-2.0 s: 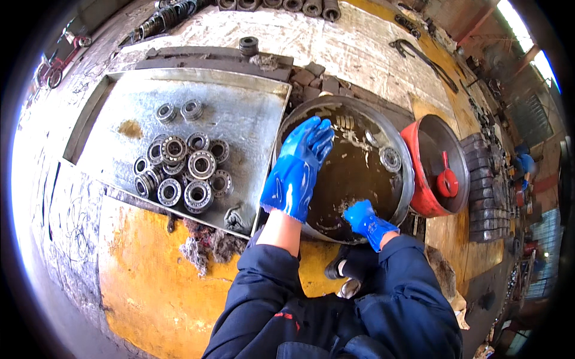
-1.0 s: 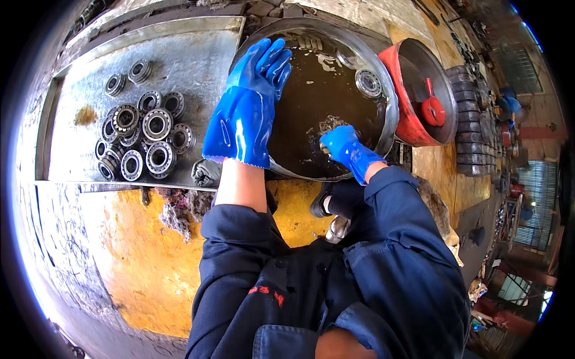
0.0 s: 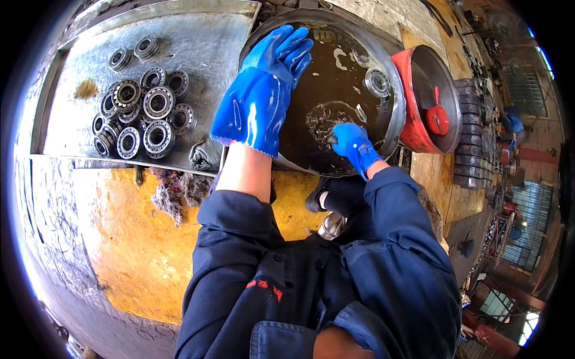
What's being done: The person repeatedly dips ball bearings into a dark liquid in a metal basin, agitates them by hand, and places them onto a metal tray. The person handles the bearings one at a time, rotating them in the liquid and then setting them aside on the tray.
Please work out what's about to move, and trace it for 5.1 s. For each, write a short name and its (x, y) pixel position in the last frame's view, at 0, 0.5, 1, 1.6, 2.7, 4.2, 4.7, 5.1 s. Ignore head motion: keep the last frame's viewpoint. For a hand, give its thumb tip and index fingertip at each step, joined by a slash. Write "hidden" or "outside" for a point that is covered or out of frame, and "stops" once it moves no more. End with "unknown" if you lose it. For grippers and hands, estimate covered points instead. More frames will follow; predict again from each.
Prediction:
steel roller bearing: (332, 137) (336, 139) (343, 137) (345, 143) (336, 134) (340, 138) (343, 135) (337, 140)
right hand: (332, 141)/(336, 136) (335, 146)/(336, 141) (340, 140)/(346, 139) (341, 147)/(347, 144) (336, 149)/(336, 144) (338, 146)/(341, 141) (340, 143)/(342, 141) (337, 146)/(338, 144)

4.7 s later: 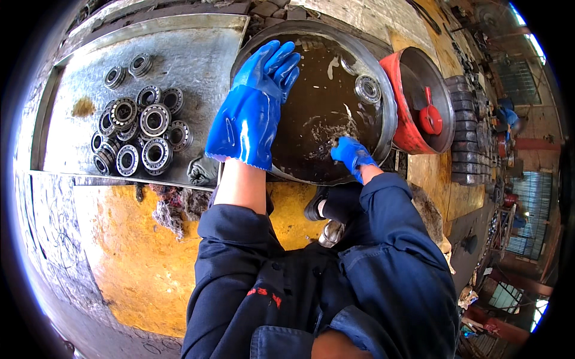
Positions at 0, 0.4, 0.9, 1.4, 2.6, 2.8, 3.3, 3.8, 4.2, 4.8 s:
steel roller bearing: (336, 143) (330, 148) (331, 144) hidden (325, 142) (328, 145) (317, 145) (341, 112) (348, 107) (340, 111)
left hand: (264, 51)/(278, 43) (266, 51)/(278, 44) (262, 50)/(275, 43) (265, 50)/(278, 46) (267, 51)/(280, 43) (265, 51)/(280, 42) (270, 52)/(283, 45) (293, 83)/(302, 77) (324, 120)/(331, 103) (327, 109)/(322, 107)
right hand: (333, 150)/(336, 149) (331, 154)/(332, 152) (329, 152)/(331, 148) (332, 149)/(336, 147) (331, 153)/(327, 147) (329, 150)/(331, 143) (318, 146)/(320, 138) (358, 118)/(350, 120) (364, 117)/(357, 116) (360, 114)/(358, 112)

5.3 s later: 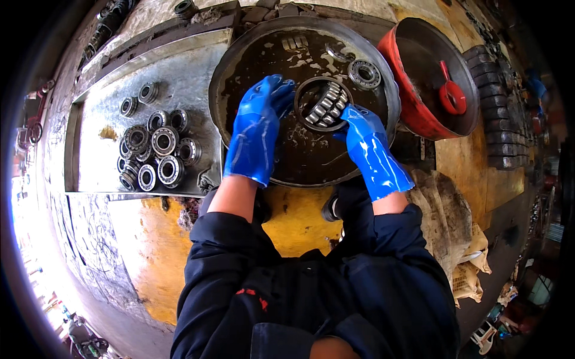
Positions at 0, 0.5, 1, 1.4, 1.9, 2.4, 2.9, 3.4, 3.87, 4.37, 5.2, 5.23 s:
steel roller bearing: (323, 104) (340, 93) (340, 98) (310, 115) (307, 114) (308, 113) (324, 110) (314, 116) (208, 110) (148, 167) stops
left hand: (270, 77)/(281, 77) (279, 90)/(294, 89) (292, 85)/(306, 95) (278, 78)/(305, 92) (300, 122)/(290, 101) (282, 87)/(295, 90) (315, 95)/(315, 89) (320, 106)/(314, 97) (200, 108)/(204, 107) (186, 86)/(195, 78) (210, 77)/(223, 70) (212, 76)/(225, 70)
right hand: (344, 104)/(336, 103) (343, 100)/(324, 103) (344, 105)/(331, 112) (333, 105)/(322, 111) (335, 96)/(328, 109) (327, 96)/(328, 109) (341, 85)/(338, 83) (331, 88)/(333, 95) (329, 86)/(328, 94) (306, 114)/(312, 116) (351, 119)/(359, 114) (353, 119)/(360, 114)

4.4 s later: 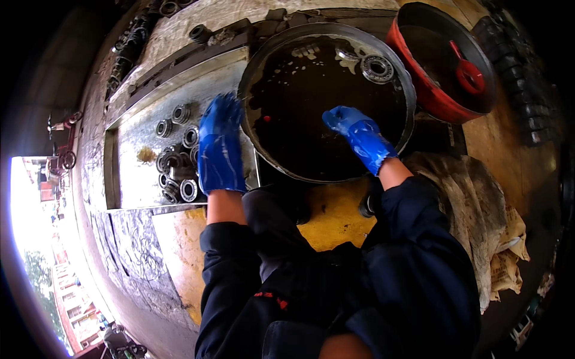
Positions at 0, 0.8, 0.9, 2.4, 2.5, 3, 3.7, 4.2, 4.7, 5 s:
steel roller bearing: hidden hidden hidden hidden hidden hidden (300, 126) (339, 141) (335, 143) (333, 144)
left hand: (217, 102)/(224, 94) (237, 92)/(248, 84) (238, 91)/(249, 84) (214, 100)/(223, 94) (212, 101)/(221, 96) (216, 99)/(226, 92) (213, 99)/(222, 90) (217, 95)/(229, 84) (247, 106)/(252, 87) (250, 101)/(249, 86)
right hand: (329, 114)/(337, 116) (377, 115)/(384, 109) (378, 114)/(385, 108) (297, 110)/(293, 102) (285, 105)/(285, 98) (283, 114)/(284, 113) (295, 125)/(302, 120) (331, 142)/(341, 138) (323, 142)/(335, 143) (329, 152)/(335, 148)

